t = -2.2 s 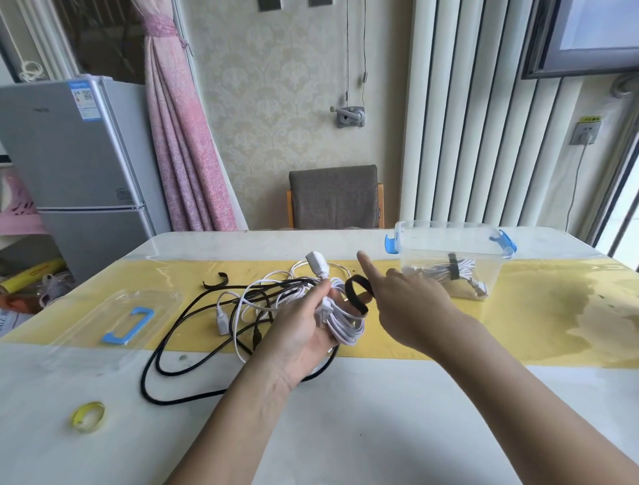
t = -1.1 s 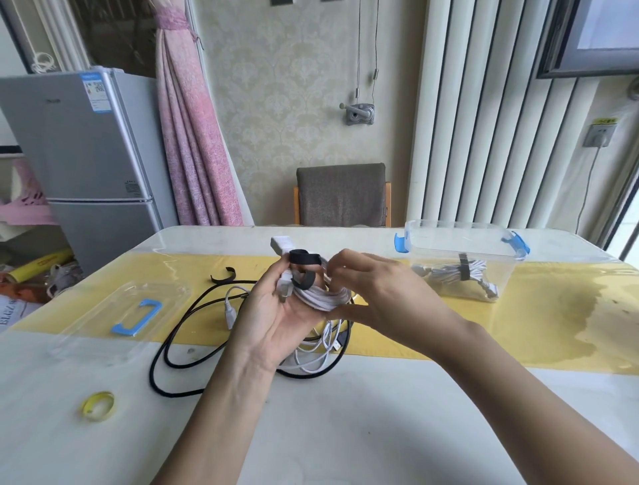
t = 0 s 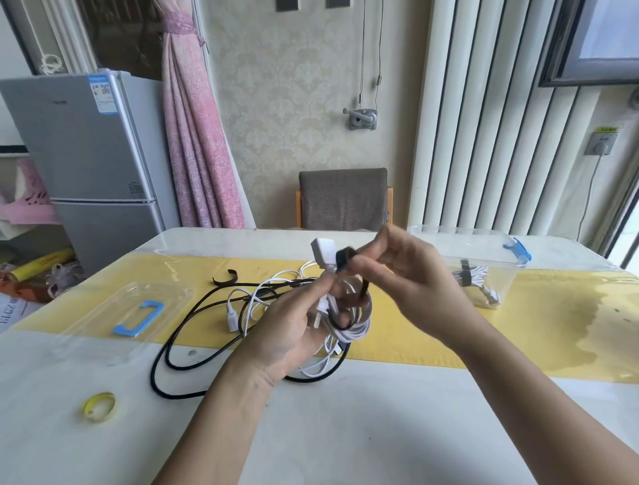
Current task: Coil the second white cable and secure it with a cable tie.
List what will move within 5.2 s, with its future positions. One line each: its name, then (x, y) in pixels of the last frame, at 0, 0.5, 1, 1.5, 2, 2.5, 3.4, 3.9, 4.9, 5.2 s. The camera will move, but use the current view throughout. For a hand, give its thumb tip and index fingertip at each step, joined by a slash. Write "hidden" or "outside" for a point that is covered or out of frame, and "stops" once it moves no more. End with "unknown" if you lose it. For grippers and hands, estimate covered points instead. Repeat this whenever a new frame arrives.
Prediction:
coiled white cable: (344, 306) (323, 286) (331, 292) (337, 296) (334, 310) (337, 293) (345, 301) (340, 308) (358, 315) (364, 318)
black velcro cable tie: (349, 266) (355, 270) (344, 298) hidden hidden hidden (373, 299) (373, 290) (369, 299) (370, 295)
left hand: (337, 275)/(361, 286) (315, 259)/(329, 287) (334, 273)/(337, 305) (347, 275)/(340, 321) (358, 298)/(340, 336) (360, 283)/(350, 276) (363, 301)/(347, 299) (350, 288)/(345, 283) (363, 302)/(356, 301) (366, 297)/(362, 306)
right hand: (354, 263)/(365, 270) (364, 268)/(352, 258) (351, 299)/(344, 303) (349, 287)/(352, 279) (346, 297)/(353, 294) (349, 284)/(354, 278) (346, 309)/(341, 291) (355, 302)/(336, 281) (368, 292)/(364, 298) (370, 279)/(363, 281)

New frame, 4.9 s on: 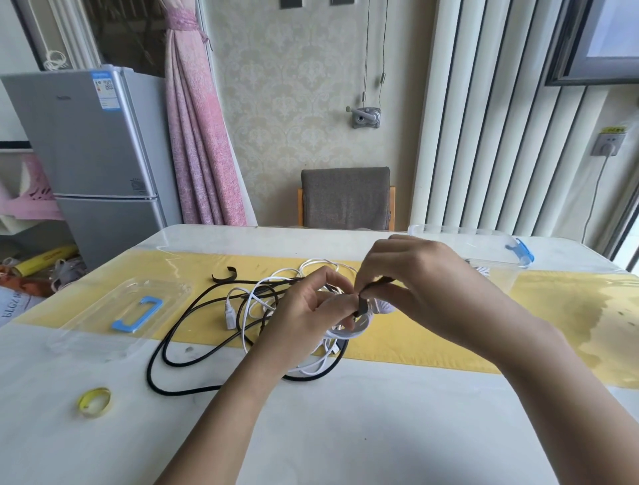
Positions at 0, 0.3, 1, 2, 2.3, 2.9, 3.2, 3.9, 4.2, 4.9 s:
coiled white cable: (354, 314) (361, 318) (351, 312) (358, 310) (349, 308) (332, 303) (335, 306) (329, 306) (329, 317) (331, 339)
black velcro cable tie: (365, 298) (366, 294) (359, 287) (373, 301) (357, 295) (324, 279) (327, 283) (322, 282) (323, 291) (332, 300)
left hand: (360, 301)/(353, 300) (363, 296)/(359, 305) (354, 294)/(347, 296) (379, 316)/(374, 292) (358, 299)/(355, 285) (335, 283)/(340, 278) (340, 286)/(345, 280) (327, 285)/(339, 284) (335, 296)/(344, 287) (333, 318)/(338, 324)
right hand: (365, 291)/(361, 297) (368, 277)/(360, 280) (347, 274)/(349, 279) (356, 284)/(362, 289) (353, 277)/(352, 284) (338, 297)/(333, 272) (350, 306)/(337, 278) (333, 295)/(328, 297) (327, 295)/(328, 299) (334, 294)/(337, 306)

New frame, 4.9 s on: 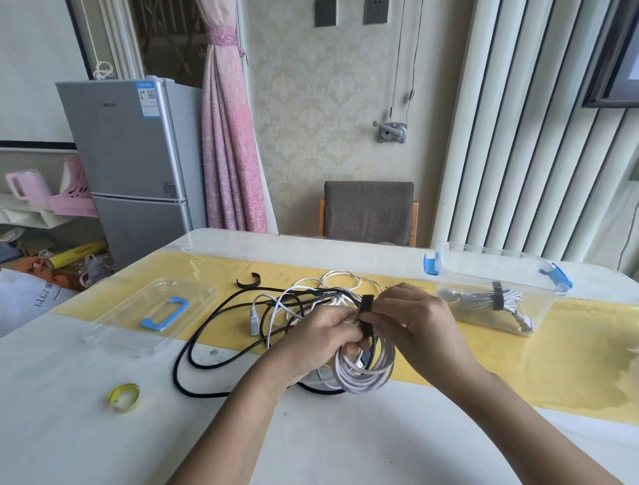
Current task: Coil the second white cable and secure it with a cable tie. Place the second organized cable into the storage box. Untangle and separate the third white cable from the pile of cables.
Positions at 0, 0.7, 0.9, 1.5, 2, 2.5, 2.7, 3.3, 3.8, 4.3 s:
coiled white cable: (362, 355) (364, 350) (361, 347) (360, 349) (377, 349) (462, 238) (486, 255) (469, 293) stops
black velcro cable tie: (366, 315) (365, 319) (365, 321) (365, 336) (377, 338) hidden hidden hidden (475, 288) (475, 288)
long loose white cable: (288, 308) (288, 308) (288, 308) (288, 308) (288, 308) (288, 308) (288, 308) (326, 328) (317, 323) (320, 316)
long black cable: (249, 339) (249, 339) (249, 339) (249, 339) (249, 339) (249, 339) (249, 339) (249, 339) (256, 343) (259, 350)
left hand: (363, 333)/(368, 339) (371, 322)/(376, 327) (370, 326)/(361, 298) (360, 328)/(352, 313) (369, 334)/(370, 306) (360, 322)/(352, 306) (363, 321)/(355, 310) (341, 311)/(335, 315) (296, 298)/(305, 296) (301, 278)/(311, 267)
right hand: (366, 309)/(367, 321) (363, 311)/(370, 310) (363, 307)/(357, 315) (356, 309)/(375, 339) (367, 316)/(373, 358) (458, 238)/(469, 255) (475, 243)/(503, 262) (446, 247)/(436, 252) (360, 292)/(358, 317) (340, 337)/(356, 335)

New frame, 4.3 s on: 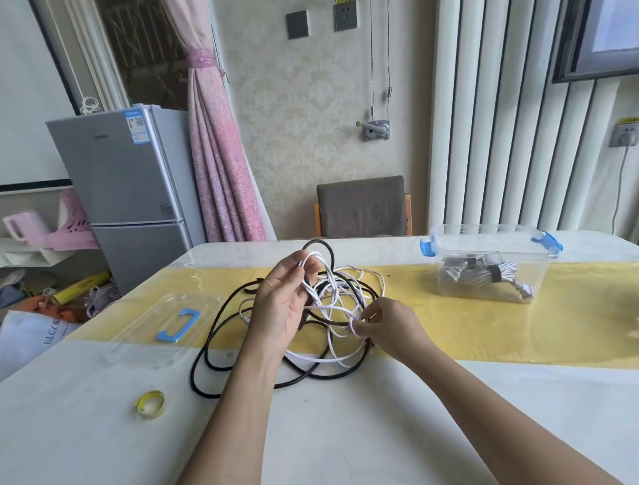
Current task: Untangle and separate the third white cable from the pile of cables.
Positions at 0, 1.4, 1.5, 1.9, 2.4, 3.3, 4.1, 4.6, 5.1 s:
long loose white cable: (327, 305) (342, 328) (342, 328) (354, 311) (346, 303) (343, 300) (355, 300) (419, 309) (394, 346)
long black cable: (275, 330) (279, 337) (279, 337) (280, 332) (281, 335) (307, 334) (307, 334) (307, 334) (283, 345)
left hand: (305, 270)/(313, 257) (361, 315)/(323, 329) (360, 312)/(321, 334) (339, 295)/(322, 295) (308, 290)/(309, 307) (303, 251)/(305, 273) (299, 214)/(301, 237) (401, 284)/(388, 295) (322, 302)/(316, 318)
right hand: (348, 323)/(364, 320) (383, 335)/(382, 328) (386, 333)/(384, 328) (388, 276)/(382, 287) (435, 273)/(442, 284) (519, 286)/(524, 276) (533, 258)/(516, 290) (433, 291)/(434, 325) (522, 312)/(511, 301)

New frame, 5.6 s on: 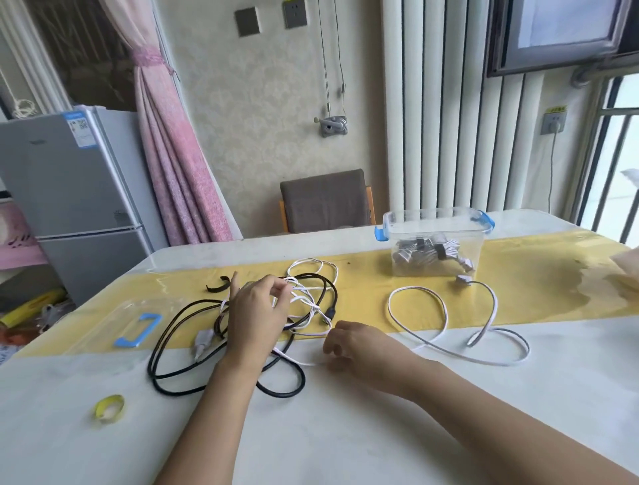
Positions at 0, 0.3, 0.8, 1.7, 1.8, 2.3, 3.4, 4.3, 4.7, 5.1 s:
long loose white cable: (334, 345) (330, 339) (377, 294) (391, 339) (373, 341) (401, 300) (401, 304) (392, 318) (377, 302) (390, 297)
long black cable: (230, 340) (234, 343) (237, 344) (238, 337) (240, 338) (231, 341) (230, 340) (238, 337) (234, 345) (244, 339)
left hand: (287, 283)/(286, 291) (319, 291)/(321, 308) (295, 289)/(297, 289) (346, 309)/(346, 311) (348, 309)/(352, 308) (293, 287)/(296, 289) (310, 302)/(308, 301) (354, 334)/(339, 294) (289, 302)/(272, 263) (244, 303)/(244, 265)
right hand: (330, 352)/(326, 347) (351, 323)/(340, 325) (447, 279)/(431, 264) (364, 287)/(348, 320) (357, 300)/(349, 323) (448, 246)/(430, 248) (449, 245)/(443, 267) (368, 327)/(366, 317) (367, 281)/(416, 290) (460, 264)/(476, 274)

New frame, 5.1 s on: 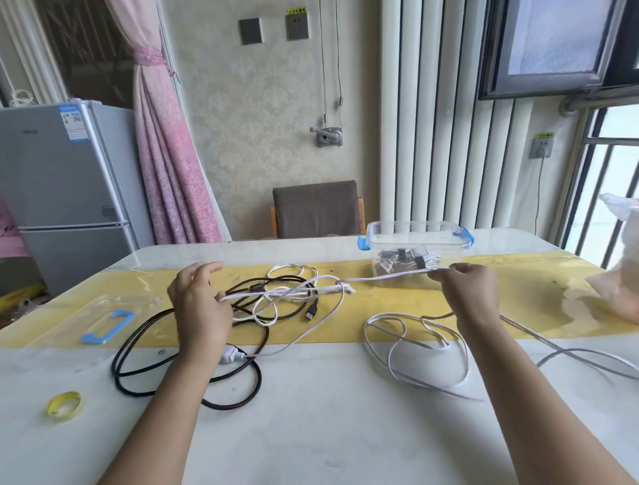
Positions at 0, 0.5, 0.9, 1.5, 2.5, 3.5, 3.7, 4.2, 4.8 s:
long loose white cable: (364, 305) (363, 328) (356, 328) (357, 303) (361, 329) (363, 336) (361, 336) (357, 327) (355, 327)
left hand: (218, 303)/(220, 265) (356, 345)/(357, 330) (338, 312)/(335, 331) (178, 276)/(183, 277) (367, 336)/(348, 361) (321, 365)/(312, 384) (328, 321)/(333, 317) (345, 308)/(338, 308) (328, 284)/(329, 292)
right hand: (436, 276)/(450, 286) (378, 312)/(355, 291) (337, 315)/(374, 329) (430, 254)/(436, 283) (347, 295)/(367, 313) (411, 323)/(387, 322) (388, 324)/(383, 332) (354, 299)/(330, 280) (347, 305)/(327, 268)

